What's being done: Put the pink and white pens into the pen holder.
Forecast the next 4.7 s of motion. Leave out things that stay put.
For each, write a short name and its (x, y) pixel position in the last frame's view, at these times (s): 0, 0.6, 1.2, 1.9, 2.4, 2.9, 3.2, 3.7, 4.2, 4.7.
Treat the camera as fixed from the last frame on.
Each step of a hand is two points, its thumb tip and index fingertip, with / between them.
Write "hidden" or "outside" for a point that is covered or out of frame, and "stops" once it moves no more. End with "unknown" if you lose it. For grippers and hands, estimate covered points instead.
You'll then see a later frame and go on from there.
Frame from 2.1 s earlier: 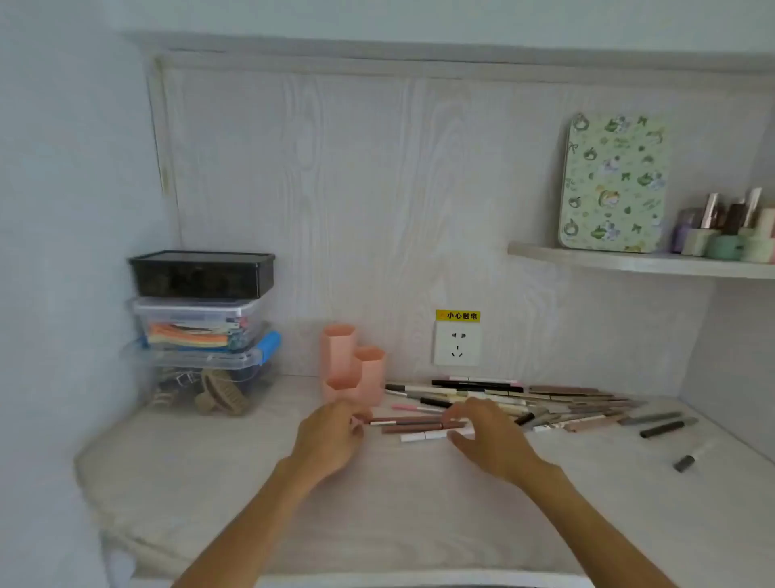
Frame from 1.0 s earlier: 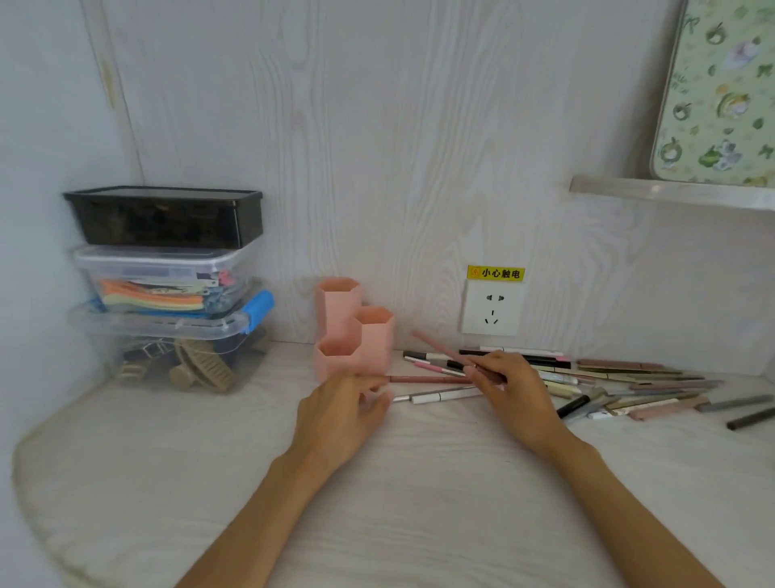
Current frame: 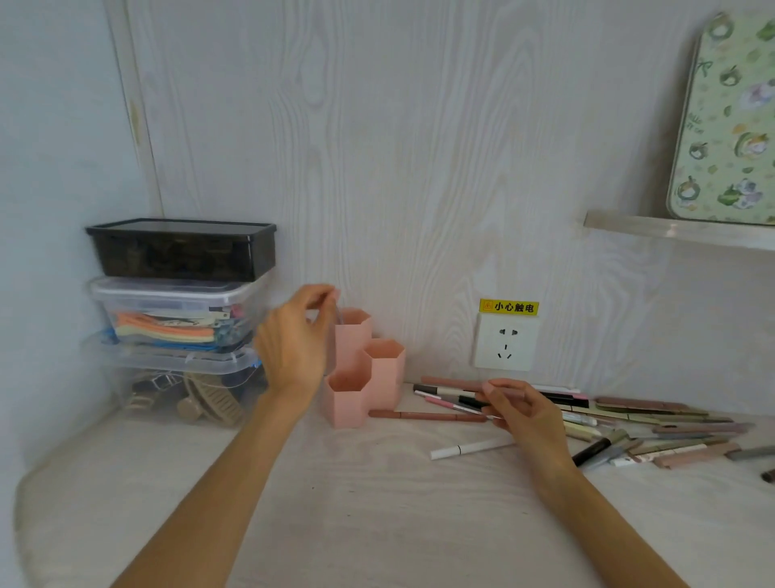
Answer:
thin silver-pink pen: (338, 310) (361, 315) (361, 315) (361, 315) (361, 315) (361, 315) hidden hidden hidden hidden
dusty pink pen: (466, 384) (478, 380) (503, 359) (402, 298) (392, 319) stops
rose-brown pen: (426, 416) (426, 416) (460, 432) (395, 438) (396, 438) (398, 417) (376, 346) (385, 320) (366, 313) (366, 313)
white pen with thin band: (475, 447) (475, 447) (475, 447) (475, 447) (475, 447) (449, 432) (445, 428) (438, 429) (478, 381) (405, 291)
left hand: (333, 289)/(325, 283) (377, 376)/(358, 369) (448, 443)/(440, 427) (369, 444)/(362, 434) (350, 442)/(353, 439) (366, 407)/(371, 408) (337, 329)/(339, 326) (385, 310)/(381, 302) (383, 406)/(354, 374) (374, 417)/(370, 415)
right hand: (484, 385)/(485, 380) (499, 375)/(496, 372) (525, 354)/(539, 339) (411, 283)/(413, 262) (413, 339)/(411, 319) (442, 437)/(454, 428) (452, 432)/(470, 411) (444, 428)/(436, 418) (485, 363)/(496, 342) (406, 277)/(419, 244)

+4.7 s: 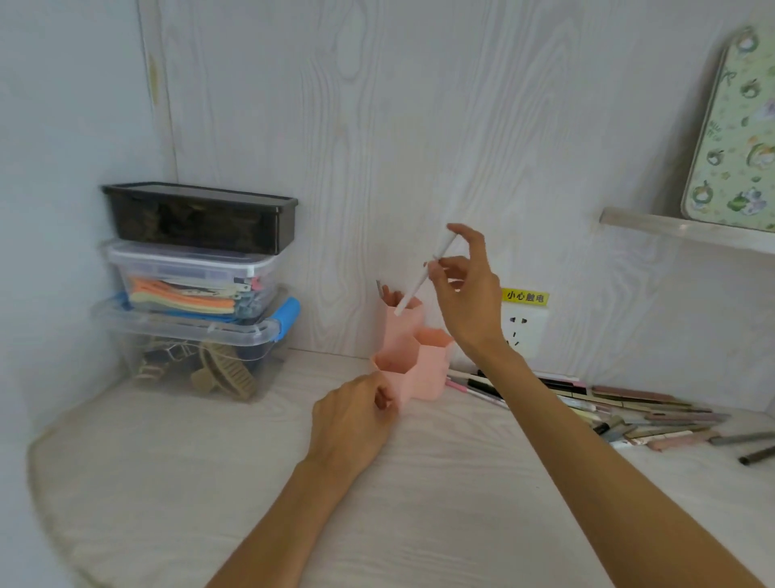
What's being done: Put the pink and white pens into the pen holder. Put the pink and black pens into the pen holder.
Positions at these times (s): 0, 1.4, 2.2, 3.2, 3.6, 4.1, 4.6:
white pen with thin band: (425, 274) (367, 350) stops
silver pen with pink ends: (480, 395) (486, 435) (481, 424) (502, 428) (486, 415) (396, 273) (379, 266)
grey pen with pink ends: hidden (529, 372) (514, 376) (478, 372) (513, 356) (518, 369) (519, 355)
left hand: (390, 395)/(387, 394) (485, 404)/(491, 402) (463, 412)/(443, 409) (456, 406)/(459, 404) (443, 397)/(448, 394) (379, 242)/(390, 225) (373, 240)/(382, 220)
right hand: (433, 260)/(448, 228) (538, 402)/(531, 396) (527, 374)/(525, 379) (486, 372)/(480, 367) (507, 359)/(501, 344) (508, 364)/(501, 345) (513, 360)/(507, 345)

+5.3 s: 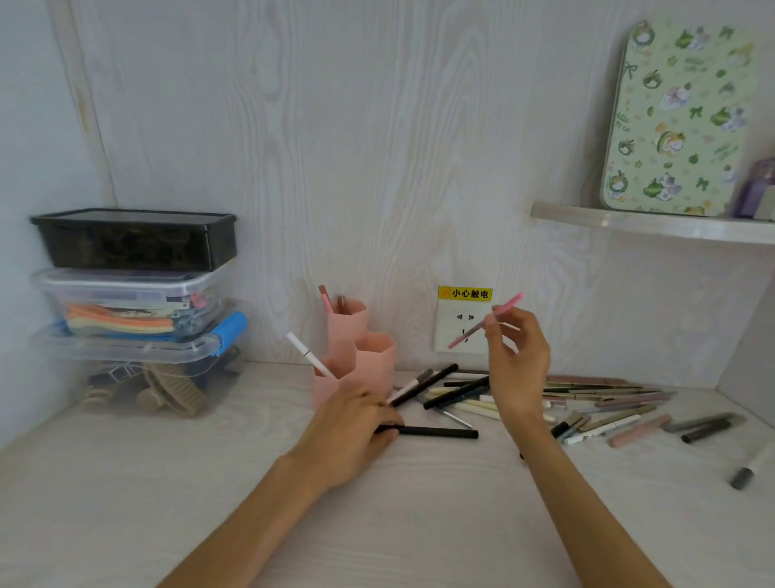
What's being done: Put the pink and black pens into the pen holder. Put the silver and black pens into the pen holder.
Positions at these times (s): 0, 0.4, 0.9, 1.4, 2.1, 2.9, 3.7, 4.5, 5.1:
grey pen with pink ends: (486, 321) (363, 263) (331, 304) stops
black pen: (427, 432) (357, 425) (345, 426) (330, 348) (363, 310) (365, 327) stops
black pen with small lettering: (424, 386) (424, 386) (424, 386) (409, 409) (416, 414) (444, 371) (394, 295) (370, 322) (370, 322)
white pen with grey cap: (409, 387) (409, 387) (409, 387) (409, 387) (409, 387) (357, 416) (356, 415) (292, 350) (317, 351)
slim silver pen: (454, 417) (454, 417) (454, 417) (454, 417) (454, 417) (454, 417) (454, 417) (428, 415) (403, 400)
left hand: (401, 420)/(408, 414) (339, 424)/(350, 407) (323, 425)/(323, 416) (317, 342)/(312, 323) (356, 284)/(340, 269) (327, 415)/(324, 410) (308, 410)/(318, 405) (266, 328)/(260, 305) (303, 342)/(271, 309)
right hand: (491, 315)/(493, 310) (368, 262)/(381, 214) (401, 332)/(387, 329) (418, 418)/(399, 401) (417, 416)/(396, 406) (448, 356)/(451, 332) (397, 271)/(418, 249) (406, 406)/(421, 405) (406, 400)/(424, 399)

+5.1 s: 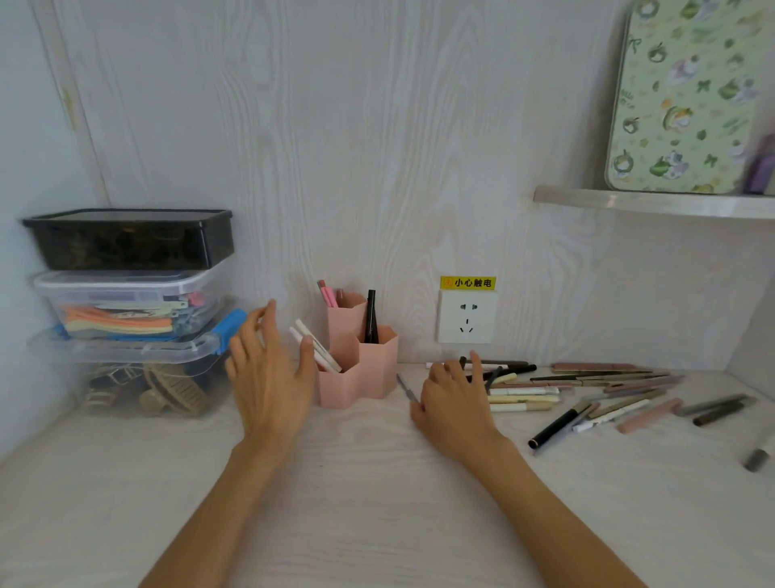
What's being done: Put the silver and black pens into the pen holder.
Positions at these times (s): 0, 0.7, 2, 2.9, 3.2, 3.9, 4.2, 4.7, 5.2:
slim silver pen: (409, 394) (499, 331) (359, 288) stops
short black pen: hidden (432, 390) (347, 379) (344, 291) (350, 300) stops
slim dark grey pen: (467, 396) (467, 396) (467, 396) (445, 398) (442, 401) (488, 346) (458, 318) (368, 294) (354, 318)
beige and white pen: (515, 407) (515, 407) (515, 407) (515, 407) (515, 407) (464, 417) (384, 414) (374, 410) (368, 404)
left hand: (306, 338)/(273, 306) (439, 406)/(444, 395) (320, 372)/(319, 358) (344, 284)/(341, 276) (361, 307)/(360, 282) (410, 412)/(411, 408) (331, 412)/(333, 411) (324, 408)/(328, 402) (323, 399)/(325, 398)
right hand: (413, 394)/(431, 392) (492, 328)/(492, 325) (470, 370)/(454, 367) (457, 394)/(437, 391) (450, 400)/(432, 396) (499, 328)/(506, 311) (478, 307)/(509, 279) (361, 284)/(361, 249) (359, 297)/(346, 274)

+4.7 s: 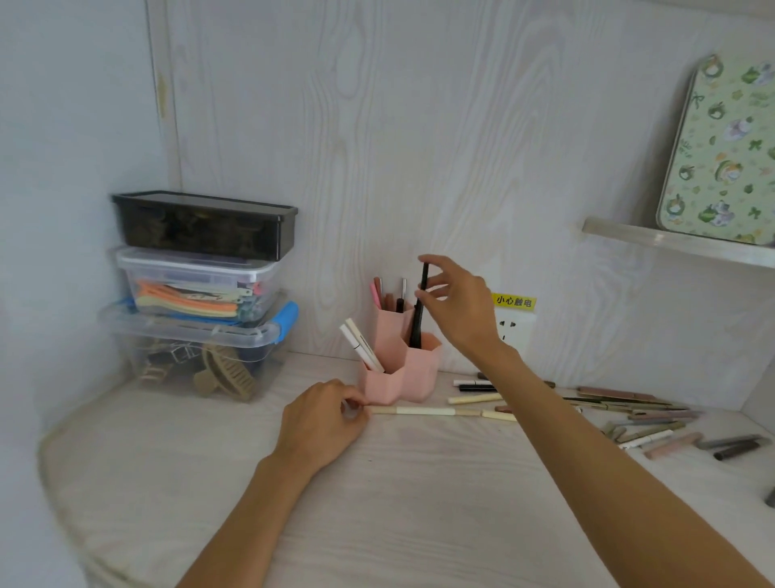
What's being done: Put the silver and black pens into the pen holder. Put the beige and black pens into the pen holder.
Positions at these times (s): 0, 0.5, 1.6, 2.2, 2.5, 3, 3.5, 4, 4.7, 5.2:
slim dark grey pen: (420, 301) (404, 321) stops
beige and white pen: (421, 411) (417, 405) (393, 296) (386, 298) (386, 298) (386, 298) (386, 298) (386, 298) (386, 298) hidden
cream pen: (476, 398) (476, 398) (473, 411) (471, 408) (475, 407) (475, 387) (540, 362) (477, 310) (412, 274) hidden
cream pen with dark logo: (500, 416) (500, 416) (500, 416) (500, 416) (500, 416) (500, 416) (500, 426) (375, 406) (355, 398) (345, 379)
left hand: (369, 405)/(371, 399) (369, 396)/(369, 395) (385, 263)/(381, 258) (465, 401)/(465, 396) (459, 419)/(460, 412) (458, 418)/(455, 404) (482, 411)/(491, 402) (349, 407)/(353, 396) (325, 389)/(323, 377) (326, 361)/(319, 340)
right hand: (418, 291)/(420, 258) (413, 303)/(401, 280) (495, 392)/(478, 377) (479, 413)/(472, 400) (472, 409)/(463, 395) (476, 394)/(464, 386) (538, 364)/(520, 348) (492, 317)/(486, 309) (408, 274)/(412, 260) (499, 372)/(490, 361)

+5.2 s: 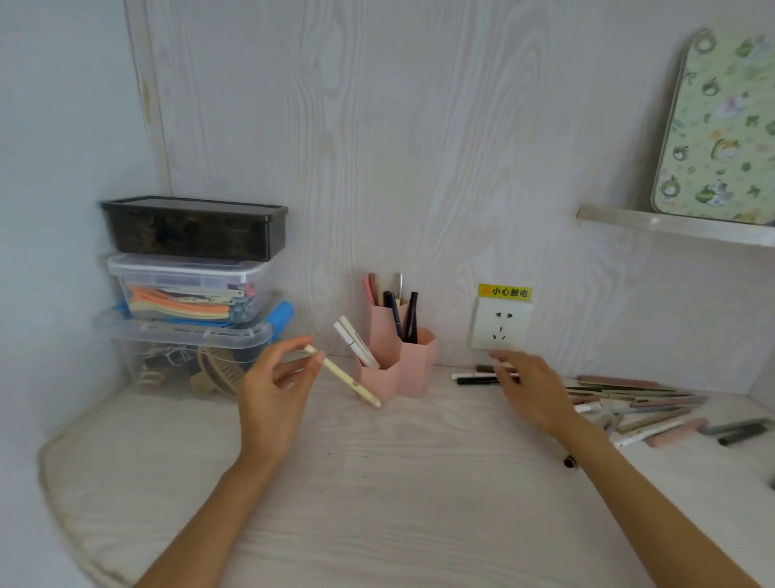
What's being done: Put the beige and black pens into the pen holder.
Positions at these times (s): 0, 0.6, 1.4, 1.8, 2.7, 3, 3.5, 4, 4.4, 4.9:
cream pen with dark logo: (343, 376) (416, 256) (387, 296) (387, 296) hidden hidden hidden hidden hidden hidden
black pen with white lettering: (482, 381) (474, 389) (472, 399) (514, 362) (432, 310) (428, 317) stops
slim white pen: (475, 376) (475, 376) (476, 380) (471, 375) (408, 406) (392, 382) (357, 343) (377, 339) stops
slim gold pen: hidden hidden hidden (536, 403) hidden hidden (530, 403) (484, 405) (476, 404) (573, 352)
slim copper-brown pen: hidden hidden hidden (573, 400) (573, 400) (573, 400) (531, 401) (498, 402) (487, 405) (522, 410)
white pen with black print: (580, 407) (580, 407) (580, 407) (580, 407) (580, 407) (580, 407) (536, 416) (497, 425) (492, 433) (523, 420)
left hand: (321, 358)/(313, 338) (401, 228)/(396, 213) (457, 383)/(466, 366) (470, 382)/(455, 377) (379, 408)/(372, 407) (366, 371)/(368, 363) (325, 330)/(320, 317) (367, 314)/(367, 305) (430, 368)/(422, 351) (525, 421)/(505, 382)
right hand: (498, 365)/(490, 354) (506, 393)/(486, 366) (500, 396)/(496, 391) (555, 346)/(551, 343) (440, 290)/(450, 284) (418, 316)/(415, 288) (537, 404)/(545, 396) (498, 402)/(473, 396) (494, 405)/(467, 395) (568, 340)/(570, 333)

